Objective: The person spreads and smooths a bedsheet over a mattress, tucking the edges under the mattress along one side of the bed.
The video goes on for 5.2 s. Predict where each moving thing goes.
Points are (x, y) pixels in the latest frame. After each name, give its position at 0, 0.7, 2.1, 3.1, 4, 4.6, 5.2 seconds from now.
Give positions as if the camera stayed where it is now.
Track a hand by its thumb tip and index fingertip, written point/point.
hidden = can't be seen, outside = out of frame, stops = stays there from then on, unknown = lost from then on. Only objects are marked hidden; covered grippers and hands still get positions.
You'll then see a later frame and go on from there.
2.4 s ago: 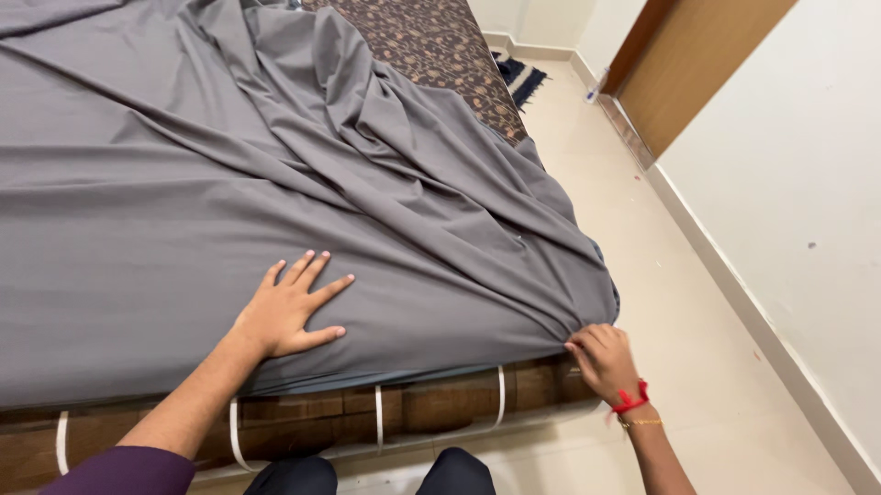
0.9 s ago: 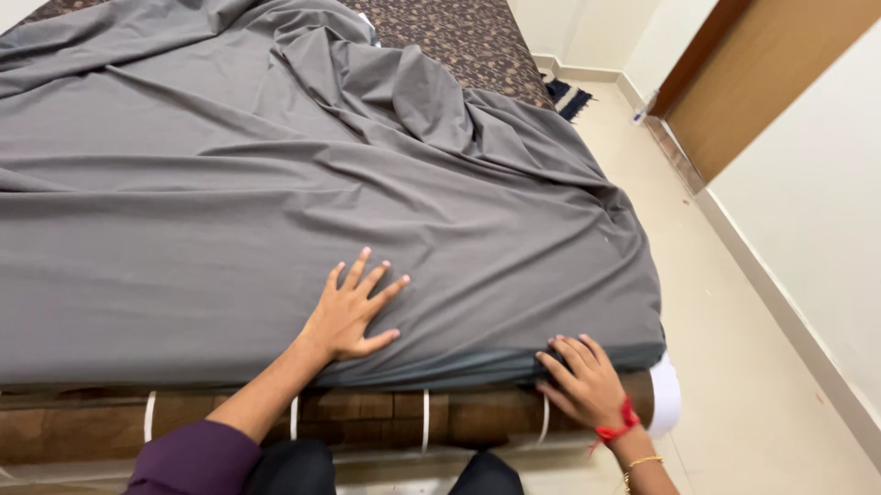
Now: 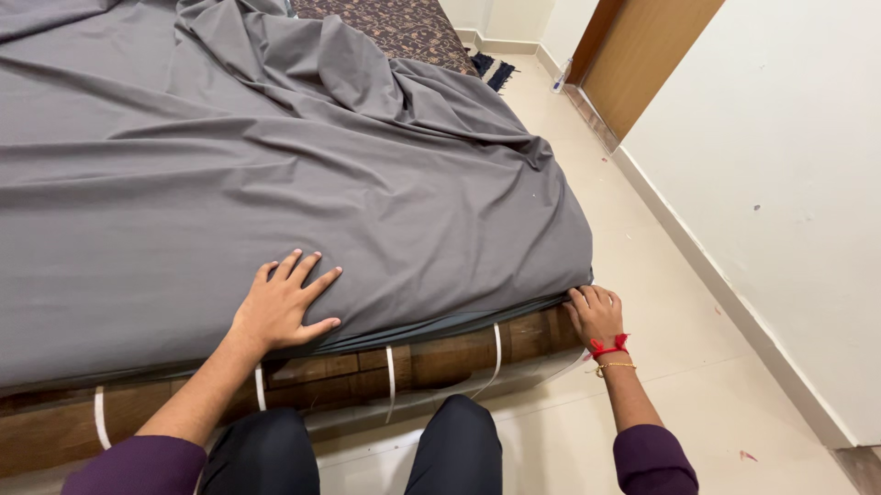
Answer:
grey bedsheet: (268, 179) (210, 206) (107, 232) (129, 237) (121, 247) (75, 243) (85, 235)
left hand: (337, 320)/(338, 266) (324, 342)/(321, 285) (235, 391)/(209, 348) (223, 372)/(229, 356) (191, 380)/(194, 349) (54, 412)/(43, 350) outside
right hand: (569, 305)/(572, 291) (542, 332)/(542, 315) (304, 376)/(303, 370) (273, 429)/(308, 386) (203, 447)/(237, 393) (79, 484)/(103, 412) (42, 493)/(58, 418)

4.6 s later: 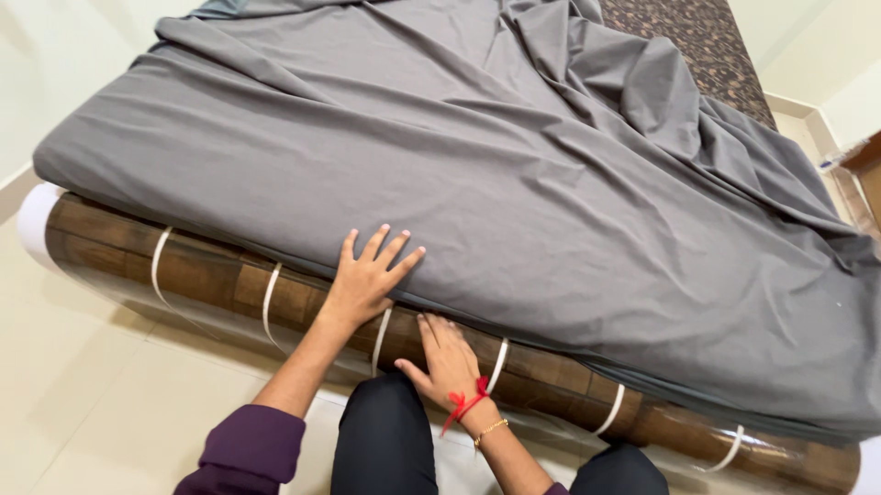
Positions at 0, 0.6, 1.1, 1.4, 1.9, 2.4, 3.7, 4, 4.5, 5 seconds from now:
grey bedsheet: (475, 179) (476, 174) (485, 176) (468, 175) (466, 173) (463, 165) (435, 130) (444, 143) (466, 143) (509, 173)
left hand: (389, 295)/(421, 249) (337, 265)/(380, 226) (337, 256)/(372, 216) (394, 262)/(392, 221) (428, 262)/(422, 213) (375, 211)/(359, 194) (420, 210)/(404, 173) (424, 207)/(410, 171) (422, 210)/(406, 171) (525, 335)/(538, 303)
right hand: (397, 361)/(422, 314) (361, 350)/(387, 300) (315, 325)/(349, 280) (439, 300)/(458, 257) (559, 291)/(580, 257) (462, 248)/(474, 213) (423, 204)/(430, 170) (436, 212)/(451, 178) (630, 313)/(654, 286) (612, 388)/(624, 373)

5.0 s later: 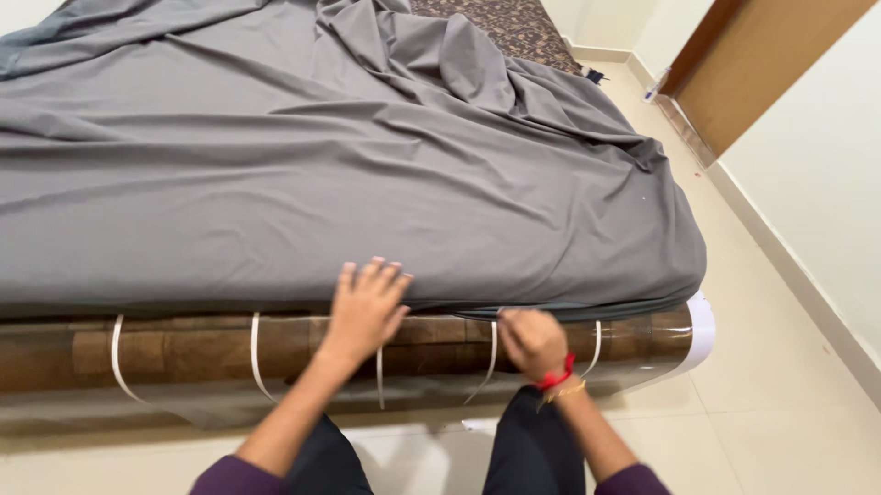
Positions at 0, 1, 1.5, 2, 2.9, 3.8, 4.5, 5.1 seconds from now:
grey bedsheet: (330, 165) (350, 178) (359, 172) (358, 174) (372, 175) (394, 168) (421, 174) (420, 176)
left hand: (403, 309)/(403, 274) (436, 297)/(461, 270) (445, 301)/(464, 284) (450, 305)/(470, 287) (449, 313)/(471, 280) (510, 314)/(530, 278) (564, 302)/(588, 280) (568, 330)/(601, 278)
right hand: (500, 325)/(503, 308) (480, 360)/(498, 323) (476, 348)/(504, 319) (457, 377)/(467, 340) (444, 352)/(463, 325) (538, 337)/(549, 323) (576, 337)/(601, 335) (611, 344)/(635, 325)

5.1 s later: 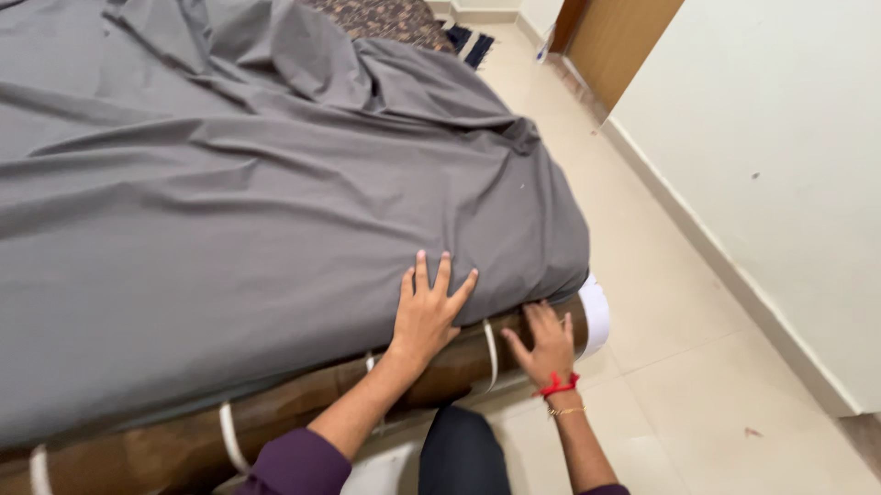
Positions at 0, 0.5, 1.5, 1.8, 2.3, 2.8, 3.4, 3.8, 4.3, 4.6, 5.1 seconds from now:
grey bedsheet: (255, 193) (278, 190) (275, 190) (268, 195) (273, 186) (245, 195) (131, 228) (72, 260) (58, 257) stops
left hand: (454, 328)/(473, 270) (459, 324)/(475, 267) (498, 324)/(511, 260) (480, 283)/(472, 237) (467, 274)/(457, 225) (469, 272)/(456, 226) (212, 388)/(205, 309) (156, 407)/(132, 334) (189, 399)/(153, 350) (188, 391)/(155, 341) (66, 417)/(63, 360)
right hand: (504, 329)/(527, 304) (510, 329)/(526, 315) (563, 270)/(566, 256) (540, 238)/(554, 216) (571, 230)/(572, 238) (564, 234)/(581, 212) (510, 238)/(525, 214) (309, 362)/(286, 307) (210, 444)/(230, 385) (201, 424)/(237, 376) (220, 463)/(222, 386)

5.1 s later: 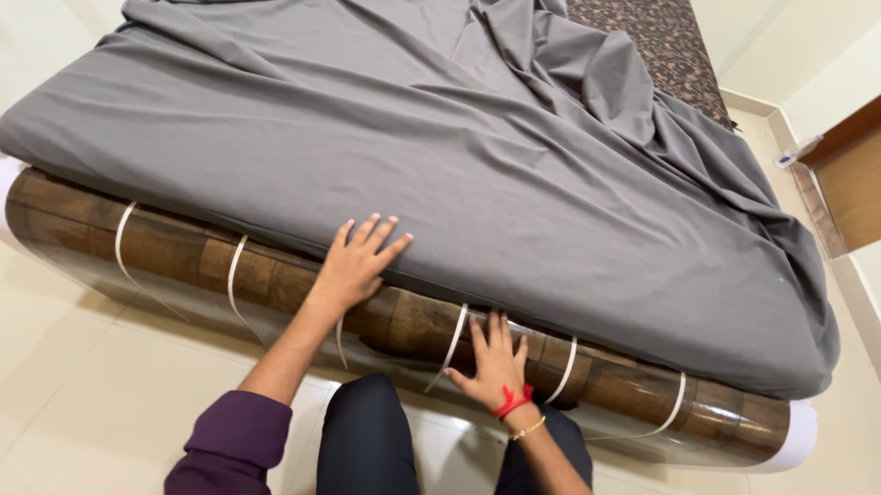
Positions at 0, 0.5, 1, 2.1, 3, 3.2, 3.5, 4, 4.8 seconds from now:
grey bedsheet: (440, 165) (417, 149) (381, 106) (332, 49) (306, 32) (299, 22) (291, 5) (264, 21) (305, 22)
left hand: (375, 272)/(409, 234) (335, 253)/(356, 211) (235, 195)/(267, 156) (191, 113)/(173, 78) (150, 77)/(124, 46) (160, 77)/(134, 47) (168, 70)/(143, 38) (157, 79)/(130, 49) (170, 73)/(145, 47)
right hand: (446, 371)/(476, 314) (338, 309)/(368, 267) (324, 215)/(328, 176) (352, 79)/(371, 66) (222, 31)/(239, 29) (191, 24)/(204, 9) outside outside (234, 48)/(247, 24)

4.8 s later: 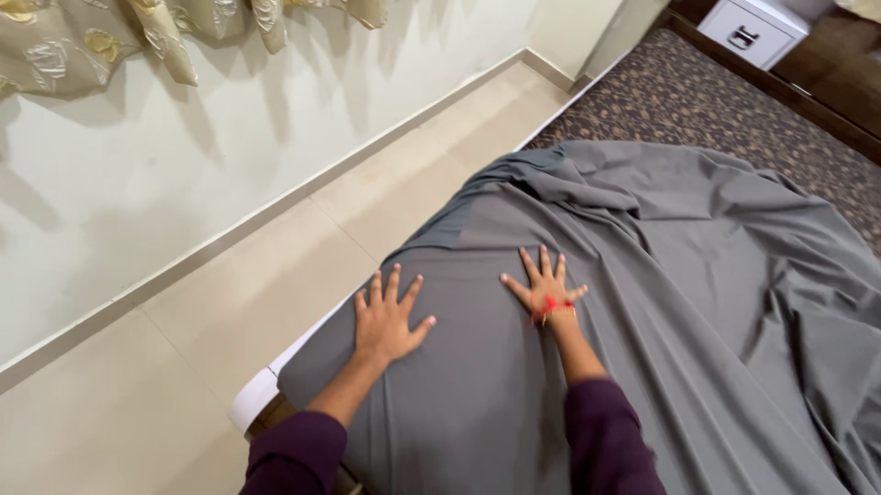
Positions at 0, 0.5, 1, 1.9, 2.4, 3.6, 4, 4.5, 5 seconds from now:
grey bedsheet: (613, 323) (622, 406) (651, 464) (677, 454) (689, 460) (729, 474) outside outside outside
left hand: (431, 321)/(417, 275) (427, 331)/(411, 282) outside/(571, 433) outside/(632, 470) outside/(634, 470) outside/(642, 461) outside/(638, 464) outside outside
right hand: (502, 286)/(523, 250) outside/(618, 480) outside outside outside outside outside outside outside

